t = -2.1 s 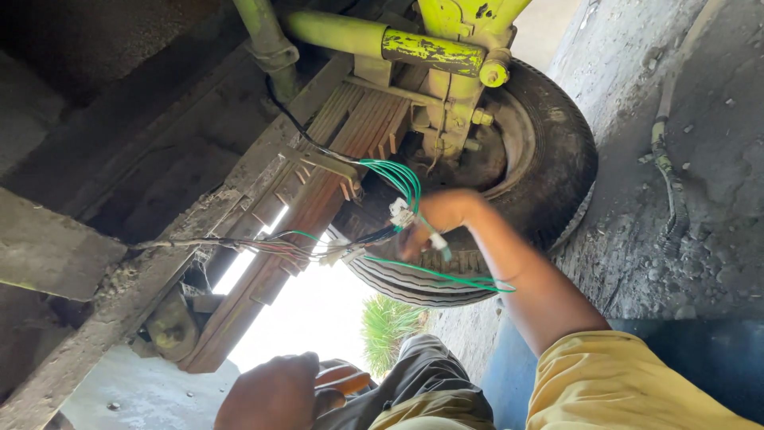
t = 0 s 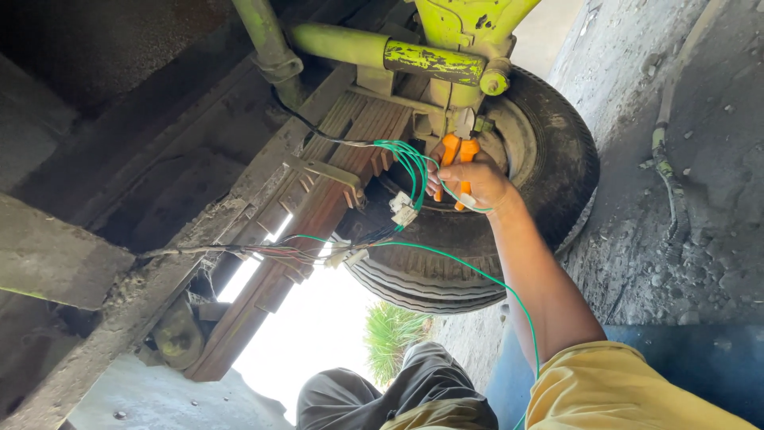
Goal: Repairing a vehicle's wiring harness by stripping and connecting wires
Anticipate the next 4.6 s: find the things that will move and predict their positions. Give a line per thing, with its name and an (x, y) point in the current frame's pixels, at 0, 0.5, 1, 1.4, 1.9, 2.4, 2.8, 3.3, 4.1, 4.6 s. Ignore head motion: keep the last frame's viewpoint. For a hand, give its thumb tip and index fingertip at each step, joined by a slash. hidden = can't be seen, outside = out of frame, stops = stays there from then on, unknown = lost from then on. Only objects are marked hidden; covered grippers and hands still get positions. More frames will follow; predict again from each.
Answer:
orange-handled cutting pliers: (460, 148) (479, 122) (490, 116) (474, 114) (476, 110) (484, 122) (448, 126) (443, 120) (439, 128) (447, 133)
orange-handled needle-nose pliers: hidden hidden (358, 370) (428, 248) (432, 228) (425, 153) (411, 146) (412, 154) (410, 161) (417, 169)
wiring harness with white connectors: (403, 210) (397, 197) (402, 193) (394, 194) (395, 190) (386, 167) (376, 159) (379, 164) (379, 169) (381, 175)
right hand: (445, 176)/(434, 163) (456, 149)/(449, 133) (464, 137)/(456, 122) (444, 140)/(434, 124) (444, 135)/(435, 119) (469, 131)/(484, 135) (442, 145)/(449, 116) (440, 146)/(446, 123) (431, 152)/(440, 129) (433, 152)/(436, 147)

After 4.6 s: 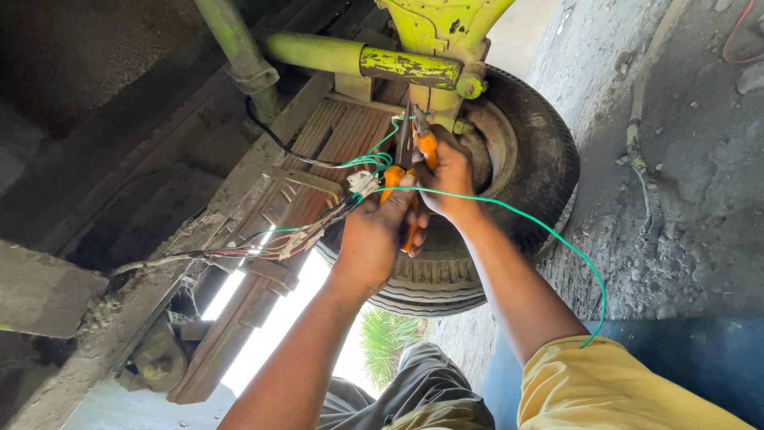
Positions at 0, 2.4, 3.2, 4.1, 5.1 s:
orange-handled cutting pliers: (426, 140) (449, 135) (411, 191) (385, 216) (386, 199)
orange-handled needle-nose pliers: (398, 177) outside hidden hidden hidden
wiring harness with white connectors: (363, 184) (390, 234) (390, 232) (377, 238) (368, 229)
left hand: (406, 180)/(410, 217) (309, 425)/(281, 391) (340, 291)/(336, 291) (358, 280)/(340, 295) (372, 281)/(349, 261)
right hand: (414, 158)/(416, 154) (438, 154)/(432, 127) (392, 213)/(386, 185) (381, 237)/(360, 214) (366, 226)/(361, 190)

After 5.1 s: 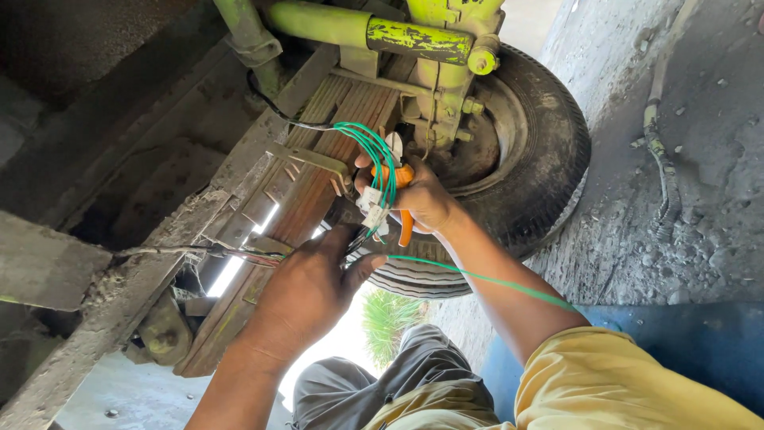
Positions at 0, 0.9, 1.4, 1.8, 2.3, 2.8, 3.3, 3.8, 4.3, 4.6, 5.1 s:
orange-handled cutting pliers: (394, 178) (400, 177) (402, 175) (392, 208) (387, 208) (388, 203) (392, 202) (399, 209) (391, 214) (430, 170) (499, 105)
long green wire: (489, 279) (490, 266) (492, 255) (483, 285) (483, 243) (483, 238) (490, 238) (499, 224) (490, 232) (482, 256) (423, 201)
wiring harness with white connectors: (374, 209) (369, 206) (371, 203) (358, 191) (353, 193) (357, 202) (359, 203) (368, 204) (355, 208) (374, 208) (374, 208)
left hand: (378, 261)/(354, 241) (362, 257)/(342, 261) (359, 256)/(341, 262) (353, 247)/(337, 251) (359, 251)/(337, 261) (350, 250)/(334, 267) (353, 257)/(340, 264) (363, 270)/(346, 254) (365, 268)/(360, 251) (325, 292)/(325, 286) (206, 300)/(194, 293)
right hand: (373, 206)/(368, 168) (383, 199)/(374, 169) (394, 195)/(369, 173) (387, 249)/(371, 208) (367, 240)/(363, 202) (368, 237)/(363, 198) (370, 238)/(370, 208) (402, 247)/(372, 211) (392, 258)/(386, 203) (423, 187)/(410, 171) (474, 115)/(507, 79)

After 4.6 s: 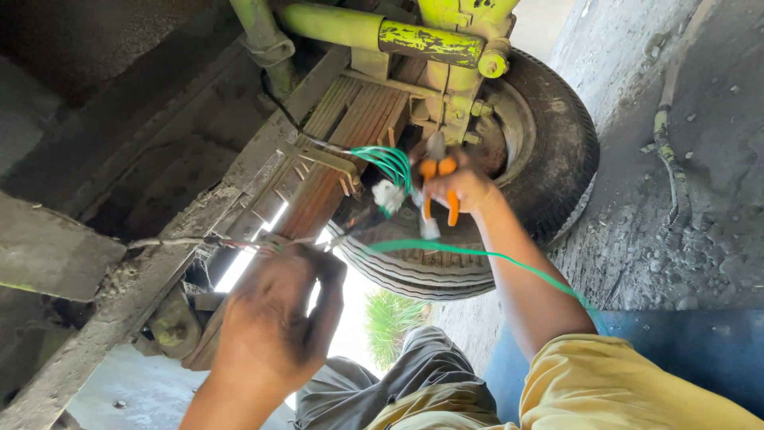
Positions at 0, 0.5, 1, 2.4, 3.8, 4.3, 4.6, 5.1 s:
orange-handled cutting pliers: (438, 168) (508, 104) (505, 77) (355, 171) (353, 165) (358, 160) stops
long green wire: (489, 253) (431, 198) (400, 177) (522, 185) (727, 324) stops
left hand: (334, 286)/(334, 279) (217, 292)/(205, 285) (220, 207)/(217, 212) (299, 171)/(302, 173) unknown
right hand: (430, 185)/(417, 169) (482, 114)/(516, 78) (481, 103)/(495, 70) (389, 186)/(375, 183) (396, 186)/(374, 160) (400, 179)/(381, 156) (401, 177)/(382, 158) (401, 178)/(386, 160)

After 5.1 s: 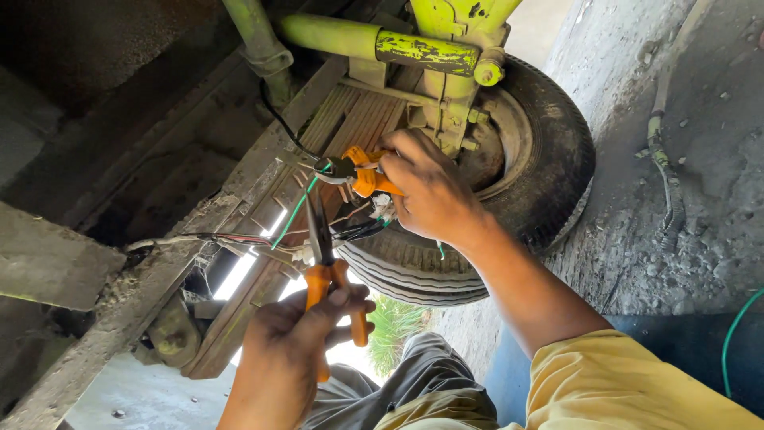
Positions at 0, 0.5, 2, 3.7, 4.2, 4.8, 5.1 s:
orange-handled needle-nose pliers: (326, 275) (331, 256) (317, 250) hidden hidden hidden hidden
wiring harness with white connectors: (383, 208) (383, 208) (383, 208) (383, 208) (383, 208) (398, 232) (395, 224)
small white wire sleeve: hidden hidden hidden (216, 369) (329, 232) (290, 213) hidden
left hand: (333, 301)/(355, 299) (338, 274)/(363, 289) (313, 267)/(322, 298) (226, 401)/(223, 389) (322, 247)/(332, 228) (293, 230)/(311, 212) (344, 260)/(349, 244)
right hand: (402, 188)/(387, 171) (402, 184)/(392, 178) (386, 204)/(357, 183) outside (396, 324)/(382, 314) (408, 226)/(407, 217) (395, 221)/(385, 204)

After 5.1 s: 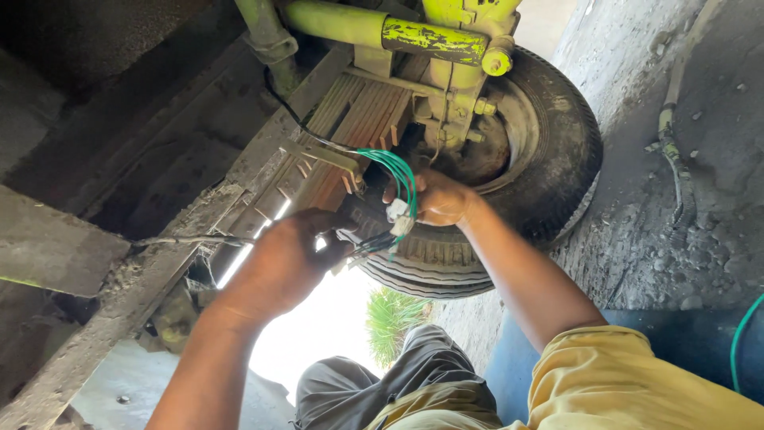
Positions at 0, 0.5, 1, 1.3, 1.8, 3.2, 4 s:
small white wire sleeve: hidden hidden hidden (317, 219) (336, 205) hidden hidden
left hand: (349, 252)/(353, 236) (326, 253)/(317, 238) (249, 338)/(233, 306) (297, 238)/(284, 192) (315, 216)/(318, 207) (347, 239)/(347, 240) (339, 186)/(343, 201)
right hand: (400, 215)/(390, 197) (351, 222)/(345, 209) (360, 213)/(356, 201) (360, 213)/(357, 201) (373, 188)/(370, 177) (381, 183)/(369, 184) (382, 167)/(374, 165)

